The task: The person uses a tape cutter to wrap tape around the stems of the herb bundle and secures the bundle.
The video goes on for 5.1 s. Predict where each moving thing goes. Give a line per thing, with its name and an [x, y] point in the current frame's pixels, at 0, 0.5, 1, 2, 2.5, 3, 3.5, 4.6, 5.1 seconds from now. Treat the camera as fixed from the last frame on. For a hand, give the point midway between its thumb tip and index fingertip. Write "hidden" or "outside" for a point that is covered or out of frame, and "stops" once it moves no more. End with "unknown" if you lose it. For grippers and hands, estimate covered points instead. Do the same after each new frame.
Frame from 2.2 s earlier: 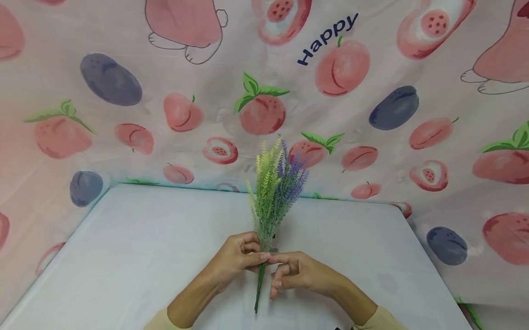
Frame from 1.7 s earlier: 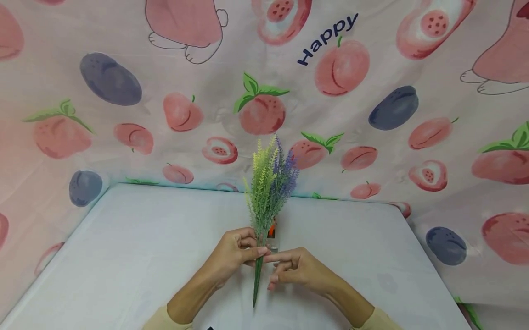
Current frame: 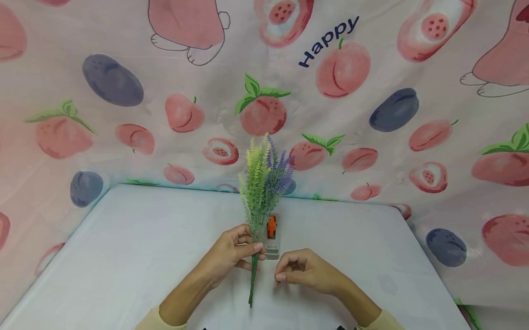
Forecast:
green and purple artificial herb bundle: [259, 210] [262, 210] [261, 208] [259, 206] [255, 204] [252, 204] [251, 203] [270, 213] [272, 212]
strip of clear tape: hidden [267, 262] [267, 257] [266, 258] [264, 260] [267, 261] [267, 259] [276, 252] [277, 254]
left hand: [263, 242] [264, 243] [263, 243] [261, 243] [259, 240] [256, 241] [255, 240] [269, 251] [274, 251]
right hand: [279, 277] [273, 274] [271, 259] [275, 267] [278, 267] [278, 261] [281, 264] [283, 248] [281, 252]

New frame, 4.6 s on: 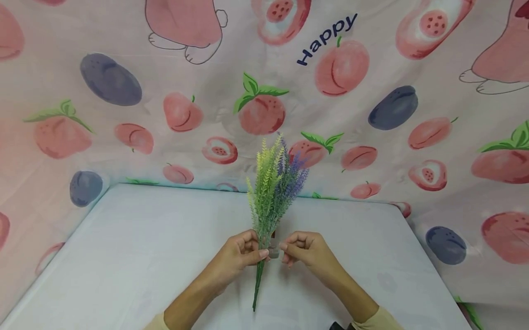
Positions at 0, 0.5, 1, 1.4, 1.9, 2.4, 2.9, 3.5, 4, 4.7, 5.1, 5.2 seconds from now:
green and purple artificial herb bundle: [269, 212] [271, 211] [261, 208] [255, 209] [250, 208] [249, 207] [249, 208] [252, 205] [245, 201] [231, 201] [234, 199] [234, 198]
strip of clear tape: [275, 251] [276, 252] [274, 247] [270, 245] [268, 244] [268, 242] [268, 243] [269, 246] [267, 255] hidden hidden hidden
left hand: [268, 250] [273, 249] [270, 240] [265, 237] [261, 234] [259, 233] [261, 235] [259, 238] [261, 237] [261, 228] [265, 228] [269, 229]
right hand: [282, 247] [280, 251] [280, 246] [279, 244] [276, 242] [280, 241] [281, 243] [278, 247] [268, 263] [250, 276] [286, 236] [275, 246]

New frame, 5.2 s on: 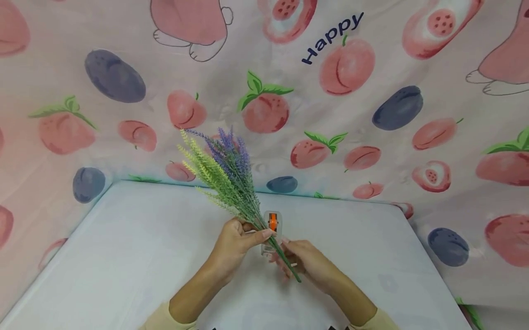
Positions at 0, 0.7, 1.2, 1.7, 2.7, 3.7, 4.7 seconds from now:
green and purple artificial herb bundle: [237, 197] [247, 201] [246, 205] [240, 199] [249, 197] [247, 197] [265, 204]
left hand: [271, 228] [279, 235] [278, 241] [270, 236] [271, 231] [271, 232] [273, 242]
right hand: [278, 245] [275, 261] [278, 257] [277, 247] [269, 257] [274, 250] [271, 259]

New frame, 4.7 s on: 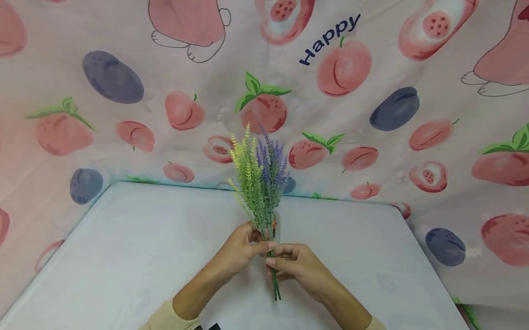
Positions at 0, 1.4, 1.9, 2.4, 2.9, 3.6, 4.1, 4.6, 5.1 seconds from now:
green and purple artificial herb bundle: [263, 204] [257, 198] [258, 200] [262, 193] [272, 189] [276, 189] [263, 191] stops
right hand: [269, 260] [276, 247] [270, 252] [269, 249] [270, 245] [272, 248] [272, 247] [270, 240] [268, 242]

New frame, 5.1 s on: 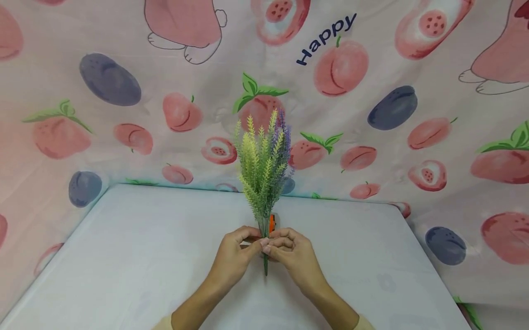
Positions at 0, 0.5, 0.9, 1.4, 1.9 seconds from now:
green and purple artificial herb bundle: [263, 188] [254, 192] [257, 193] [253, 194] [241, 202]
left hand: [269, 239] [264, 237] [262, 232] [253, 234] [242, 233]
right hand: [267, 243] [259, 248] [256, 248] [250, 246] [243, 245]

